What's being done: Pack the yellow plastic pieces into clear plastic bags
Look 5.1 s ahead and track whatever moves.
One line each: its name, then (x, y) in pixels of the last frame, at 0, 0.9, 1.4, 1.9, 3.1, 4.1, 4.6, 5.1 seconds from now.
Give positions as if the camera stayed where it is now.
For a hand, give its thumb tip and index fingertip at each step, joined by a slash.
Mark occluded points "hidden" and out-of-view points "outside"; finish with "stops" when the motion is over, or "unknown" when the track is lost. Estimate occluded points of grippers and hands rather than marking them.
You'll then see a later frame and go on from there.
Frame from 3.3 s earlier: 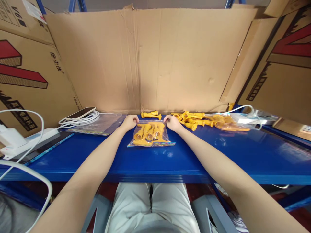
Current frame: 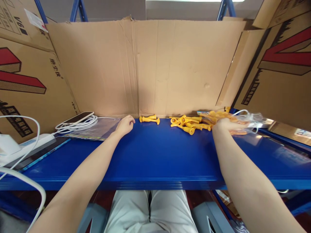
clear plastic bag with colorful header: (96, 127) (96, 127) (96, 128) (96, 128) (131, 123) (130, 125) stops
yellow plastic leg piece: (185, 128) (185, 128) (185, 128) (185, 128) (185, 128) (171, 126) (163, 122) (157, 131)
yellow plastic leg piece: (176, 120) (176, 120) (176, 120) (176, 120) (176, 120) (168, 121) stops
left hand: (131, 122)/(135, 124) (119, 126)/(115, 123) (116, 126)/(116, 123) (115, 123)/(114, 121) (138, 130)/(141, 131) (132, 128)/(129, 124) (133, 128)/(130, 124) unknown
right hand: (229, 121)/(236, 111) (200, 108)/(198, 103) (180, 129)/(181, 128) (181, 130)/(180, 128) (183, 130)/(181, 129) (173, 129)/(171, 128) (170, 125)/(167, 123) (162, 131)/(158, 130)

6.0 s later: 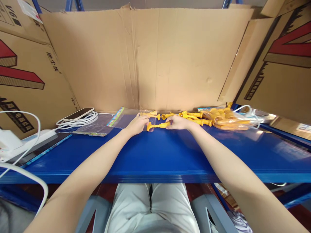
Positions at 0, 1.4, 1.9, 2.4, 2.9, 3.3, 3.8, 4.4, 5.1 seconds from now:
clear plastic bag with colorful header: (131, 120) (143, 121) (151, 122) (150, 124) (150, 124) (150, 124) (148, 124) (142, 123) (136, 123)
yellow plastic leg piece: (158, 126) (150, 124) (149, 123) (146, 128) (146, 129) (145, 128) (142, 128) (137, 126) (132, 125)
left hand: (144, 123)/(147, 127) (131, 118)/(131, 116) (140, 121)/(142, 117) (137, 122)/(138, 119) (125, 122)/(123, 120) (129, 118)/(129, 117) (135, 124)/(137, 118) unknown
right hand: (167, 128)/(165, 126) (159, 127)/(159, 126) (157, 127)/(157, 124) (156, 133)/(154, 128) (155, 134)/(153, 128) (155, 133)/(152, 127) (155, 130)/(152, 126) (169, 122)/(168, 114) (165, 122)/(166, 112)

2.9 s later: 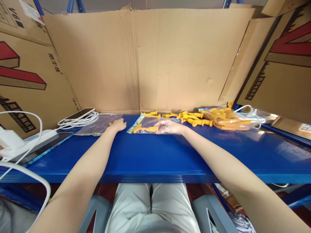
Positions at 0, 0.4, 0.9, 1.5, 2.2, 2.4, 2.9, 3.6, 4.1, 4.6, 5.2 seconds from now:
clear plastic bag with colorful header: (151, 124) (151, 124) (148, 124) (142, 124) (136, 123) (136, 123) (136, 123) (137, 124) (139, 124) (144, 126) (145, 126)
yellow plastic leg piece: (146, 129) (145, 128) (142, 128) (137, 126) (133, 125) (133, 125) (133, 125) (134, 126) (134, 126) (138, 128) (138, 130)
yellow plastic leg piece: (170, 116) (170, 116) (170, 116) (170, 116) (169, 117) (169, 117) (172, 118) (168, 113) (163, 116) (156, 122) (150, 126)
left hand: (125, 122)/(123, 120) (130, 118)/(129, 117) (135, 124)/(138, 118) unknown
right hand: (156, 134)/(154, 128) (155, 133)/(152, 128) (156, 130)/(153, 126) (170, 122)/(168, 114) (166, 122)/(166, 112) (166, 121)/(166, 113) (173, 122)/(171, 118) (172, 117)/(173, 113) (169, 120)/(165, 117) (160, 125)/(159, 122) (156, 130)/(153, 125)

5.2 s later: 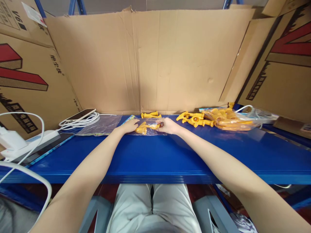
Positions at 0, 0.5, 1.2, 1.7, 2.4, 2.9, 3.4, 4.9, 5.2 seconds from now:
clear plastic bag with colorful header: (146, 127) (151, 128) (152, 128) (151, 127) (152, 128) (146, 127) stops
yellow plastic leg piece: (151, 126) (151, 123) (149, 123) (147, 122) (149, 122) (145, 122) (140, 121) stops
yellow plastic leg piece: (153, 116) (153, 116) (153, 116) (153, 116) (153, 116) (153, 116) (153, 116) (161, 124) (158, 122)
left hand: (137, 124)/(140, 120) (144, 122)/(146, 119) (141, 114)/(145, 118) (137, 113)/(140, 119) (145, 120)/(145, 119) (141, 122)/(141, 119) (137, 121)/(136, 118) stops
right hand: (156, 130)/(154, 125) (155, 126)/(153, 121) (154, 128)/(153, 121) (155, 128)/(153, 128) (157, 128)/(152, 125) (160, 122)/(155, 122) (161, 114)/(158, 113) (171, 125)/(167, 125) (165, 124)/(163, 123)

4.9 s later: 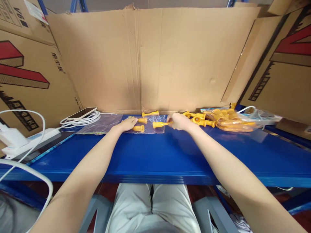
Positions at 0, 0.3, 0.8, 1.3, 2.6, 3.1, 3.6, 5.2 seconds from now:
yellow plastic leg piece: (137, 129) (137, 129) (139, 130) (139, 128) (143, 130) stops
yellow plastic leg piece: (141, 120) (141, 122) (144, 124) (141, 121) (148, 123) (147, 122) (147, 121) (145, 121)
yellow plastic leg piece: (162, 124) (159, 122) (157, 123) (150, 121) (153, 124) (153, 124) (152, 122) (151, 122)
yellow plastic leg piece: (151, 114) (151, 114) (151, 114) (151, 114) (151, 114) (151, 114) (151, 114) (174, 113)
left hand: (137, 119)/(138, 120) (137, 119)/(138, 121) (141, 119)/(142, 123) (135, 112)/(133, 110) (145, 123)/(146, 119) (146, 122)/(146, 118) (146, 121)/(146, 117) (143, 120)/(144, 117)
right hand: (172, 125)/(167, 125) (166, 124)/(164, 123) (165, 125)/(164, 125) (157, 128)/(155, 125) (154, 131)/(148, 129) (154, 130)/(149, 128) (167, 115)/(162, 118) (172, 111)/(176, 109)

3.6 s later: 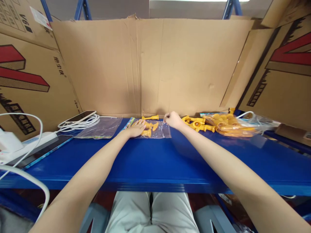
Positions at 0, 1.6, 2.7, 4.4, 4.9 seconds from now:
yellow plastic leg piece: (147, 126) (145, 125) (142, 124) (140, 127) (140, 126)
yellow plastic leg piece: (151, 118) (175, 118) (158, 127) (152, 129) (151, 129)
left hand: (146, 125)/(146, 121) (143, 124)/(144, 121) (138, 121)/(137, 119) stops
right hand: (167, 119)/(162, 122) (172, 115)/(176, 114) (164, 130)/(163, 130) (163, 130)/(156, 131) (173, 120)/(169, 122)

